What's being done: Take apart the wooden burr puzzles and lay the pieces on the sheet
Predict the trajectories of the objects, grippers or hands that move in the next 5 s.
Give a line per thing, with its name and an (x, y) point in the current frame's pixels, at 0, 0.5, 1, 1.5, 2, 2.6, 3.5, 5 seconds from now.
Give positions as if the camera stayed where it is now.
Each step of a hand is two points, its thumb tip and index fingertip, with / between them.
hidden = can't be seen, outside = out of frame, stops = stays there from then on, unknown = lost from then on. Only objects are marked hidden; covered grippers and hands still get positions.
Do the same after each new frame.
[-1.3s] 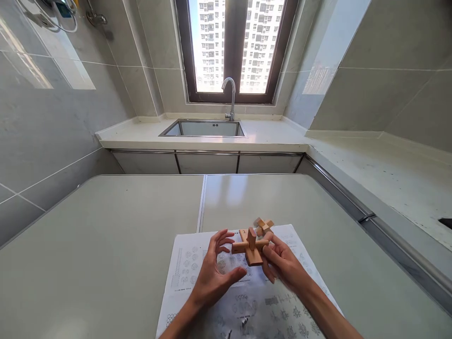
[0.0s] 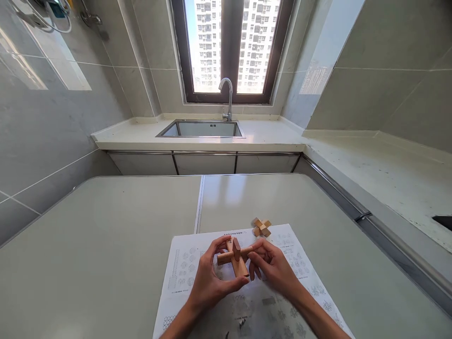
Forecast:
brown wooden puzzle piece with closed slot: (238, 261) (235, 260) (235, 261) (234, 252) (231, 256) (243, 263) (238, 265) (241, 246)
left hand: (248, 279)/(233, 239) (245, 278)/(231, 237) (246, 279)/(231, 239) (232, 257)/(231, 239) (216, 240)/(242, 249) (251, 294)/(235, 236) (249, 285)/(235, 243) (237, 254)/(233, 242)
right hand: (249, 251)/(252, 255) (240, 265)/(241, 268) (238, 267)/(238, 271) (240, 266)/(245, 274) (250, 254)/(245, 242) (253, 252)/(251, 255) (247, 258)/(251, 262) (249, 251)/(243, 244)

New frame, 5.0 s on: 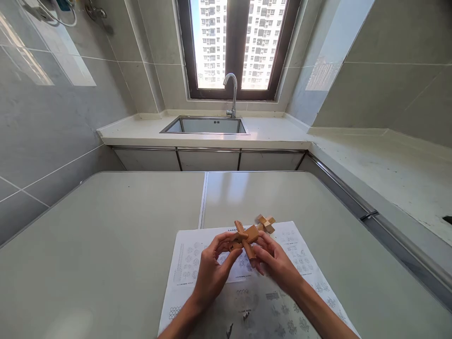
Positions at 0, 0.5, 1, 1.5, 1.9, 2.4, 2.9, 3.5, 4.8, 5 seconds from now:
brown wooden puzzle piece with closed slot: (246, 240) (241, 237) (249, 239) (253, 244) (254, 246) (239, 256) (240, 256) (235, 261) (231, 240) (234, 241)
brown C-shaped wooden puzzle piece: hidden hidden hidden hidden hidden (248, 256) (247, 252) (250, 242) hidden hidden
brown notched wooden puzzle piece: hidden hidden hidden hidden hidden (234, 247) (233, 249) (234, 246) (226, 241) (228, 243)
left hand: (241, 248)/(237, 237) (235, 239)/(241, 244) (236, 243)/(240, 267) (240, 248)/(244, 266) (241, 252)/(238, 273) (220, 245)/(239, 231) (253, 286)/(244, 233) (248, 282)/(240, 233) (221, 239)/(238, 228) (222, 238)/(240, 232)
right hand: (254, 246)/(247, 239) (248, 246)/(242, 245) (257, 245)/(261, 263) (259, 253)/(263, 269) (258, 251)/(262, 270) (246, 258)/(244, 271) (247, 256)/(250, 273) (260, 249)/(255, 261) (246, 251)/(256, 265) (247, 252)/(257, 263)

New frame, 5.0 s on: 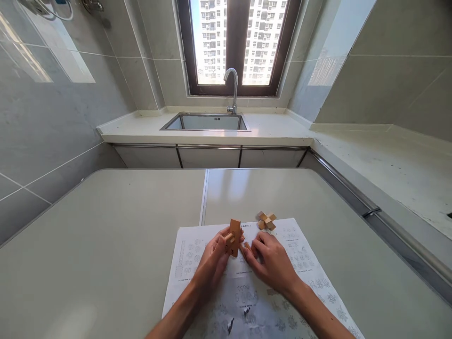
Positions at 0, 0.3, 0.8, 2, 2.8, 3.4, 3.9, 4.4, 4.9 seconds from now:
brown wooden puzzle piece with closed slot: (234, 237) (237, 239) (253, 250) (248, 251) (235, 249) (234, 254) (224, 240) (226, 244) hidden
brown notched wooden puzzle piece: (229, 239) (230, 240) (249, 238) (241, 249) (247, 248) (249, 250) (259, 234) (267, 235) (255, 235)
left hand: (223, 235)/(240, 229) (221, 232)/(239, 226) (245, 254)/(243, 231) (237, 243)/(248, 231) (235, 240)/(240, 233) (235, 242)/(240, 235) (226, 231)/(223, 220) (227, 240)/(230, 222) (227, 246)/(239, 231)
right hand: (247, 248)/(257, 259) (251, 247)/(252, 243) (248, 257)/(246, 249) (251, 248)/(251, 252) (251, 244)/(254, 253) (251, 248)/(257, 255) (263, 231)/(266, 241) (258, 233)/(260, 239) (255, 238)/(251, 231)

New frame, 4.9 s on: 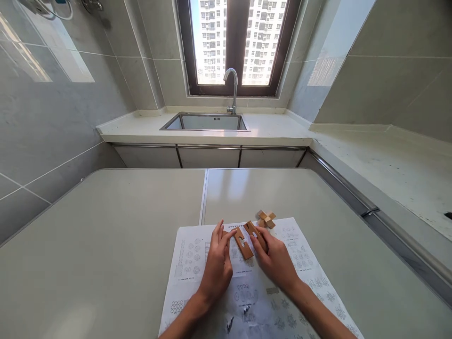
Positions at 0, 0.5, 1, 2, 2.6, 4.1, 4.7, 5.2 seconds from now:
brown wooden puzzle piece with closed slot: hidden hidden hidden (226, 251) (198, 246) (186, 248) stops
brown C-shaped wooden puzzle piece: (242, 244) (242, 244) (242, 244) (232, 249) (206, 248) (196, 243) stops
brown notched wooden puzzle piece: (254, 234) (252, 236) (249, 235) (236, 247) (210, 242) (205, 238) stops
pale notched wooden puzzle block: (266, 219) (266, 219) (266, 219) (266, 219) (266, 219) (264, 223) (243, 238) (244, 241)
left hand: (226, 246)/(239, 231) (226, 256)/(242, 235) (226, 257)/(242, 236) (241, 257)/(241, 235) (213, 250)/(215, 237) (256, 255)/(253, 261) (250, 243)/(253, 237) (254, 254)/(246, 227)
right hand: (254, 238)/(250, 230) (254, 239)/(253, 237) (253, 239)/(252, 235) (248, 244)/(243, 241) (249, 244)/(245, 245) (264, 224)/(264, 224) (254, 242)/(252, 237) (253, 241)/(247, 248)

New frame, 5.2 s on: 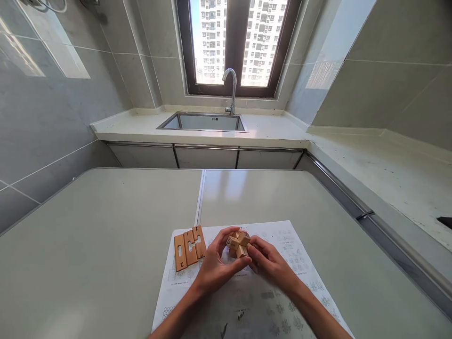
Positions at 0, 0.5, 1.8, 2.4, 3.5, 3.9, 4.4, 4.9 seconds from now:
pale notched wooden puzzle block: (239, 245) (240, 246) (238, 245) (237, 245) (243, 250) (247, 254) (241, 250) (242, 254)
pale notched wooden puzzle block: hidden hidden (255, 239) (254, 244) hidden hidden (253, 255) (250, 254)
pale wooden puzzle piece with thin neck: hidden hidden (235, 235) (235, 235) (239, 241) (242, 242) (258, 225) (248, 230)
left hand: (250, 259)/(242, 230) (251, 259)/(241, 231) (245, 249)/(236, 229) (245, 248)/(235, 228) (253, 260)/(242, 231) (257, 267)/(246, 233) (252, 265)/(245, 236) (251, 270)/(247, 242)
right hand: (249, 245)/(243, 253) (246, 250)/(247, 251) (247, 245)/(244, 234) (247, 242)/(247, 227) (249, 243)/(243, 240) (255, 241)/(250, 249) (266, 229)/(265, 245) (258, 233)/(256, 248)

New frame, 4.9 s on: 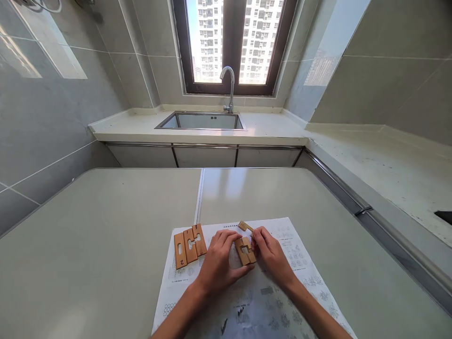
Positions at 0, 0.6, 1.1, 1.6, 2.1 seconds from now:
pale notched wooden puzzle block: (242, 251) (235, 250) (234, 248) (234, 254) (215, 234)
pale notched wooden puzzle block: (249, 250) (241, 247) (240, 245) (239, 251) (219, 235)
pale wooden puzzle piece with thin neck: (247, 227) (249, 227) (243, 239) (242, 245) (222, 232)
left hand: (251, 267)/(246, 239) (245, 259)/(240, 234) (245, 254)/(238, 232) (245, 255)/(248, 236) (223, 239)/(225, 226)
right hand: (257, 230)/(255, 245) (256, 230)/(255, 242) (248, 241)/(252, 252) (246, 244)/(248, 254) (246, 242)/(248, 251)

